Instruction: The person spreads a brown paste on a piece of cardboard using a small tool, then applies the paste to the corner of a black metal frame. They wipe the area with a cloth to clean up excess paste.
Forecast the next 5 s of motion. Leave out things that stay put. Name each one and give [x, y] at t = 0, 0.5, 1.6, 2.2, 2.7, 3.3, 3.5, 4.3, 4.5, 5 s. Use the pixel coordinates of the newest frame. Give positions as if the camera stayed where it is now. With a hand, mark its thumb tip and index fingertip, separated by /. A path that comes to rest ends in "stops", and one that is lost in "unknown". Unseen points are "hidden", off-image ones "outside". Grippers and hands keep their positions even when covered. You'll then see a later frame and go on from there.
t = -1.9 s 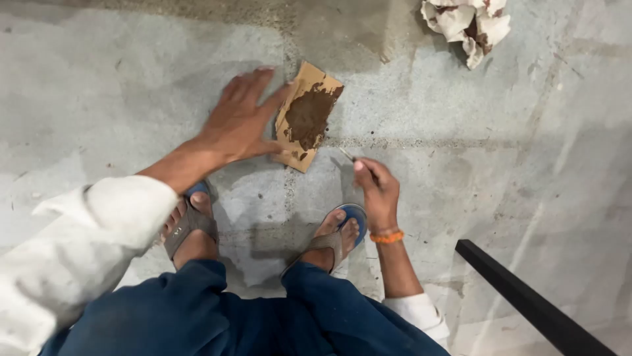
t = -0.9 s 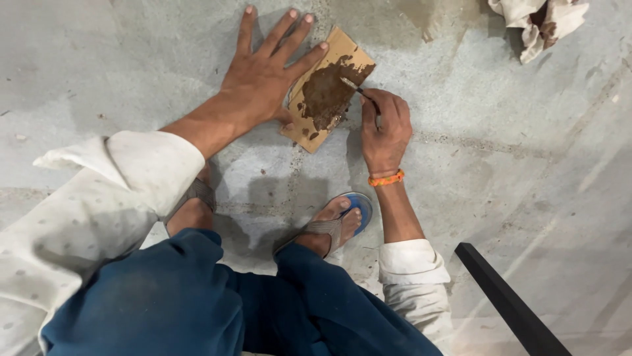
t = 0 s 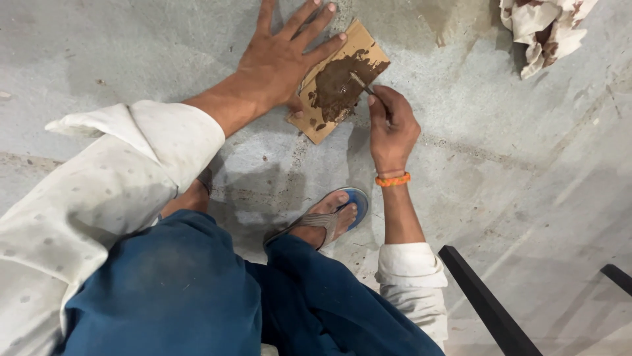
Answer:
cardboard piece with brown paste: [338, 82] [337, 82] [339, 82] [337, 80] [339, 78] [349, 69] [352, 68] [369, 75] [368, 81] [378, 78]
threaded metal screw tool: [365, 87] [350, 102] [351, 103] [358, 92] [358, 96] [372, 107] [368, 109] [367, 105] stops
left hand: [292, 111]/[342, 37] [293, 110]/[342, 38] [292, 111]/[342, 36] [290, 110]/[343, 34] [296, 109]/[343, 32] [316, 40]/outside [302, 43]/outside [315, 76]/[306, 48] [315, 85]/[313, 63] [333, 107]/[327, 95]
right hand: [373, 98]/[379, 89] [361, 112]/[360, 103] [360, 113]/[364, 107] [367, 101]/[372, 97] [367, 109]/[370, 106] [380, 124]/[381, 119] [375, 123]/[375, 119] [372, 119]/[374, 119] [372, 120]/[374, 121] [361, 119]/[372, 117]

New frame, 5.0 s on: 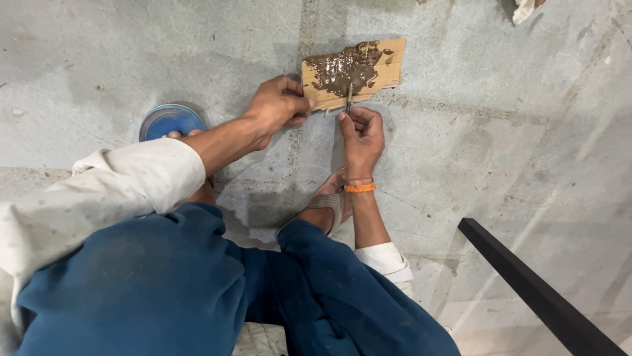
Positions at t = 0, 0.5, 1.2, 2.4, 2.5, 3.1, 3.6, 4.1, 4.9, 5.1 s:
threaded metal screw tool: [350, 100] [347, 96] [350, 94] [344, 96] [343, 97] [337, 98] [344, 98] [336, 97] [342, 92] [348, 92]
right hand: [343, 115]/[354, 112] [345, 111]/[353, 104] [350, 109]/[356, 104] [348, 110]/[349, 106] [348, 112]/[347, 106] [342, 114]/[341, 107] [345, 112]/[352, 105] [339, 115]/[339, 110] [346, 105]/[352, 103] [351, 105]/[356, 105]

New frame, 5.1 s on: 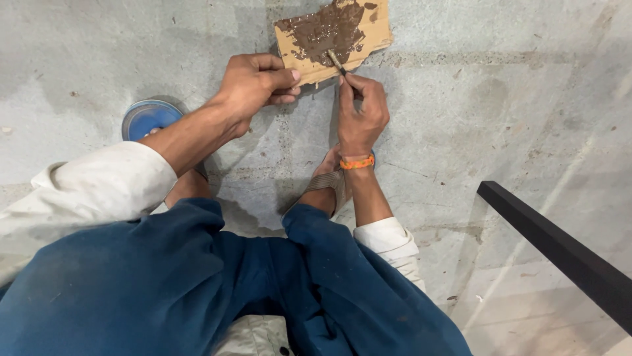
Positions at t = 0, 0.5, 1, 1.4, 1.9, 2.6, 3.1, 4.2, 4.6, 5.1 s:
right hand: [344, 80]/[349, 79] [349, 79]/[356, 78] [346, 74]/[345, 73] [346, 80]/[340, 79] [343, 80]/[354, 74] [352, 78]/[354, 71] [345, 82]/[361, 68] [347, 84]/[353, 78] [340, 86]/[350, 78] [339, 87]/[344, 79]

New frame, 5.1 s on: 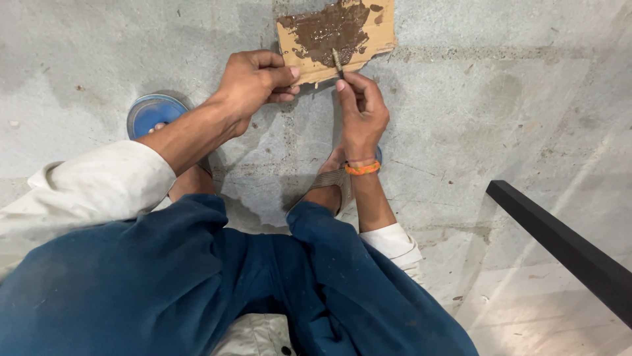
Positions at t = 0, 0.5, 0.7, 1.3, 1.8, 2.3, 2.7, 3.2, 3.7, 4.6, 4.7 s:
threaded metal screw tool: [338, 65] [336, 66] [337, 69] [334, 72] [332, 68] [329, 68] [328, 67] [327, 70] [324, 68] stops
right hand: [342, 84]/[347, 77] [342, 84]/[343, 77] [341, 84]/[349, 79] [343, 88]/[344, 81] [338, 85]/[341, 82] [333, 85]/[344, 83] [338, 86]/[340, 81] [328, 87]/[340, 84] [332, 85]/[337, 82] [328, 84]/[338, 81] [323, 86]/[333, 82]

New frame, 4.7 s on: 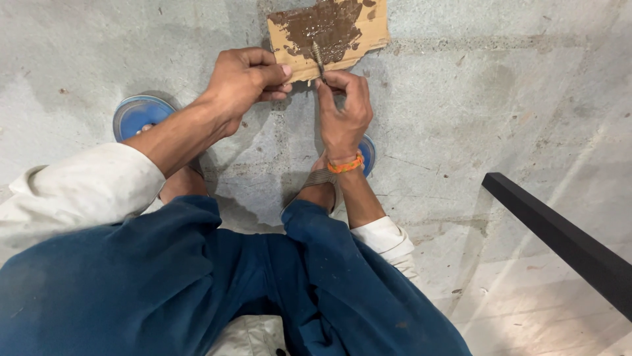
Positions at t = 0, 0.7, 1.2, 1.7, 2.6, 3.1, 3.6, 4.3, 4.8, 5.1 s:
cardboard piece with brown paste: [328, 35] [329, 34] [330, 37] [329, 40] [332, 39] [331, 40] [324, 34] [306, 71] [303, 52] [303, 52]
threaded metal screw tool: [319, 60] [316, 61] [323, 64] [328, 62] [329, 68] [333, 66] [333, 70] [372, 99] [600, 122] hidden
left hand: [288, 68]/[286, 73] [289, 69]/[287, 72] [290, 70]/[288, 73] [290, 72]/[288, 76] [290, 71]/[288, 74] [291, 69]/[289, 72] [283, 65]/[282, 70] [260, 108]/[269, 91] [83, 32]/[84, 8] unknown
right hand: [319, 81]/[329, 77] [315, 84]/[324, 78] [325, 85]/[333, 77] [337, 80]/[340, 77] [329, 83]/[339, 79] [342, 82]/[329, 90] [350, 79]/[331, 92] [386, 115]/[376, 112] [622, 190]/[613, 139] unknown

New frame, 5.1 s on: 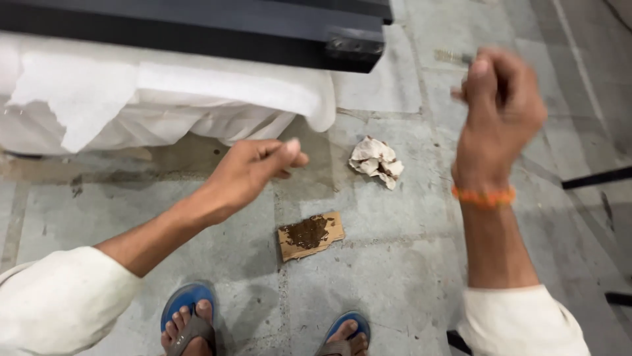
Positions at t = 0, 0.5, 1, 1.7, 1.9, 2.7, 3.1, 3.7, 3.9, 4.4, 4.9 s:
threaded metal screw tool: [461, 59] hidden hidden hidden hidden [439, 41] [432, 43] [423, 39] [421, 40] [414, 41] [392, 44]
crumpled stained white cloth: [376, 161] [376, 161] [376, 161] [331, 152] [270, 172] [238, 194] [235, 198] [237, 198] [239, 202] [232, 217] [232, 217]
left hand: [292, 148]/[299, 165] [337, 141]/[332, 140] [340, 150]/[351, 131] [289, 165]/[297, 157] [236, 165]/[239, 156] [225, 200]/[237, 190] [234, 194]/[244, 191] [238, 200]/[238, 201] [240, 203]/[237, 201] [304, 176]/[288, 169] [304, 14]/outside
right hand: [483, 55]/[478, 51] [567, 36]/[556, 39] [551, 63]/[543, 67] [524, 62]/[516, 72] [543, 41]/[525, 49] [463, 36]/[464, 34] [452, 47]/[458, 36] [440, 43]/[447, 32] [435, 43]/[444, 33] [424, 44]/[429, 34] [402, 49]/[408, 42]

